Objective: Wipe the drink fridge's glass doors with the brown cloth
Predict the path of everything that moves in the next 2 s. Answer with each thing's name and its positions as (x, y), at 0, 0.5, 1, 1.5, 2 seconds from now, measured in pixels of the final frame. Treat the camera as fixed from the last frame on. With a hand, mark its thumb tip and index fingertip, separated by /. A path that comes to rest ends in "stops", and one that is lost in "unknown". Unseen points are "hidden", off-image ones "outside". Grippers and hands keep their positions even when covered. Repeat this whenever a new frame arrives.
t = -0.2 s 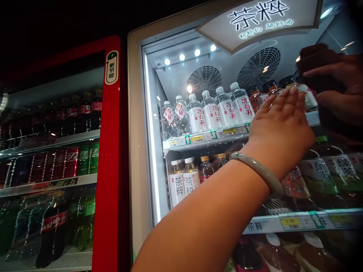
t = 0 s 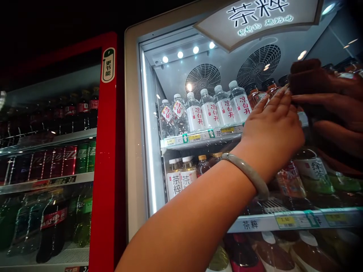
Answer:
brown cloth: hidden (285, 89) (258, 99) (241, 103) (212, 104)
left hand: (293, 117)/(291, 98) (278, 130)/(275, 108) (252, 136)/(247, 113) (234, 136)/(229, 115) (207, 141)/(211, 111)

